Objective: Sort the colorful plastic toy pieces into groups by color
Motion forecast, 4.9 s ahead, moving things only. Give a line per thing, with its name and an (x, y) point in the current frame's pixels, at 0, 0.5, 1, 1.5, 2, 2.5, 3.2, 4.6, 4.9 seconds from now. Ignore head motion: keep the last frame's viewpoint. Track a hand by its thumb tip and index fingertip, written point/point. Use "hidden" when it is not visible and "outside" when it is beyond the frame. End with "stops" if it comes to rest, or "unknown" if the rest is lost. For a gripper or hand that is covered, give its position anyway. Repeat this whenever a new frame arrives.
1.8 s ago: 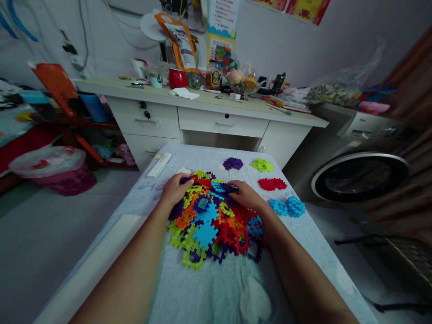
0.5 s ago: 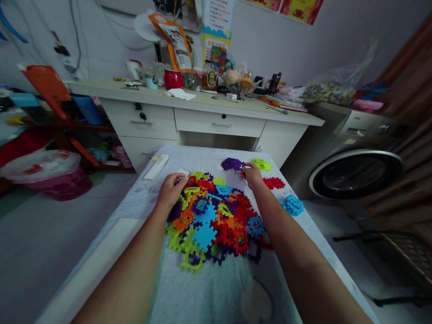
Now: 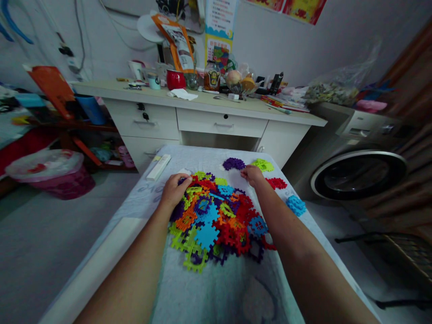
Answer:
red plastic piece: hidden (245, 199) (249, 203) (270, 186) (280, 182) hidden hidden hidden hidden
left hand: (190, 178)/(189, 178) (190, 183)/(185, 181) (183, 183)/(184, 183) (179, 189)/(184, 182) (184, 201)/(179, 192) (193, 215)/(187, 203) stops
right hand: (241, 168)/(244, 164) (249, 204)/(245, 197) (249, 209)/(247, 201) (269, 191)/(269, 187) (286, 185)/(283, 178) (262, 203)/(259, 196) (252, 216)/(246, 208) (252, 221)/(253, 210) (260, 214)/(261, 211)

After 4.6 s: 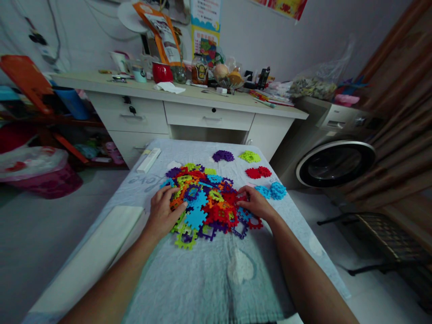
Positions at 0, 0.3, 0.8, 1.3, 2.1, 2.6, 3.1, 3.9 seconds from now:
red plastic piece: (240, 196) (240, 196) (254, 168) (253, 168) hidden hidden hidden hidden
purple plastic piece: hidden hidden (229, 187) (229, 187) (229, 188) (232, 178) (228, 157) hidden
right hand: (237, 204)/(238, 195) (243, 197)/(244, 194) (258, 171)/(256, 170) (258, 173)/(253, 173) (234, 194)/(230, 189) (236, 182)/(235, 180) (233, 162)/(230, 160) (233, 182)/(231, 183)

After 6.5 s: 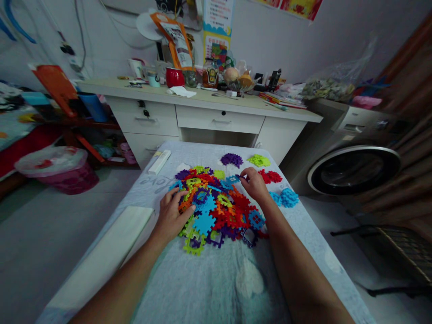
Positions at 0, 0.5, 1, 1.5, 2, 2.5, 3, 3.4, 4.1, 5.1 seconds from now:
purple plastic frame piece: (242, 178) (238, 185) (260, 170) (266, 175) (265, 176) (262, 170) (231, 158) (228, 156) hidden hidden
blue plastic piece: (233, 180) (233, 180) (233, 180) (233, 180) (233, 180) (233, 180) (233, 180) (233, 180) (230, 184) (278, 197)
right hand: (241, 179)/(240, 178) (238, 182)/(237, 183) (264, 171)/(262, 172) (269, 176)/(269, 174) (270, 178)/(267, 174) (266, 175)/(262, 172) (236, 162)/(231, 160) (233, 158)/(229, 155) (232, 191)/(229, 180) (278, 202)/(276, 189)

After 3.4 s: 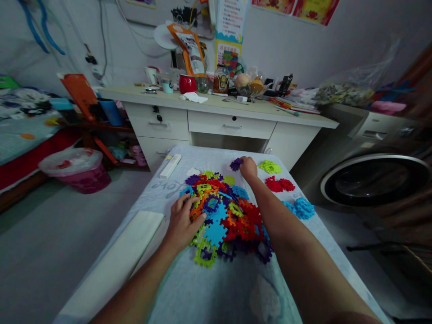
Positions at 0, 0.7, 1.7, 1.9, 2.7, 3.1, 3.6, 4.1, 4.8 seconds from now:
blue plastic piece: (240, 193) (242, 192) (294, 208) (295, 208) hidden hidden hidden hidden hidden
blue square window piece: (269, 231) (269, 231) (269, 231) (269, 231) (269, 229) (271, 222) (290, 206) (292, 207) hidden
right hand: (244, 164)/(240, 160) (243, 199)/(239, 187) (293, 213)/(291, 199) (294, 214)/(290, 198) (267, 240)/(264, 218) (272, 232)/(264, 211) (290, 209)/(290, 199) (287, 206)/(292, 199) (255, 216)/(253, 209)

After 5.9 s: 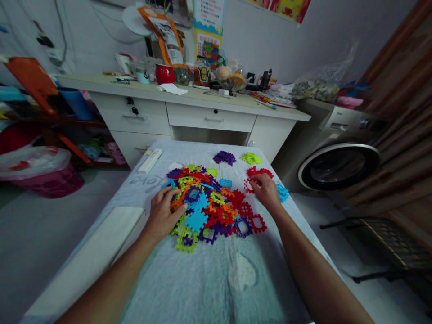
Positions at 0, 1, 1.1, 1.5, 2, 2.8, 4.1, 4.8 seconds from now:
blue plastic piece: (225, 184) (225, 184) (225, 184) (226, 184) (249, 177) (278, 189) hidden hidden
red plastic piece: hidden hidden hidden hidden (237, 196) (237, 196) (250, 182) (265, 173)
right hand: (251, 182)/(249, 180) (242, 175)/(239, 173) (233, 182)/(231, 176) (227, 187)/(225, 184) (251, 172)/(249, 175) (278, 185)/(276, 185) (251, 183)/(249, 180) (269, 170)/(269, 168)

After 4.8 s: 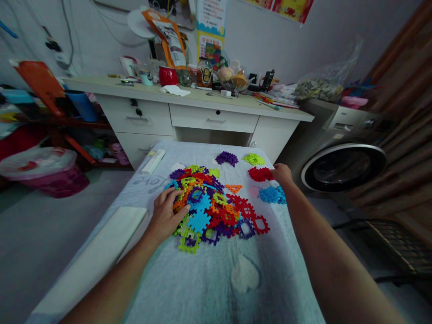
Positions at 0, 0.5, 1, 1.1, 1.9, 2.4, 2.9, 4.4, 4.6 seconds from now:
orange triangular piece: (234, 189) (234, 189) (234, 189) (233, 189) (248, 190) (291, 227) (290, 226) hidden hidden
orange square piece: hidden hidden hidden hidden hidden hidden hidden (265, 209) (285, 220)
right hand: (272, 171)/(272, 169) (245, 188)/(241, 186) (239, 192)/(233, 187) (239, 192)/(234, 187) (249, 193)/(248, 187) (292, 225)/(284, 216) (285, 225)/(279, 217) (275, 211)/(269, 208) (293, 215)/(286, 213)

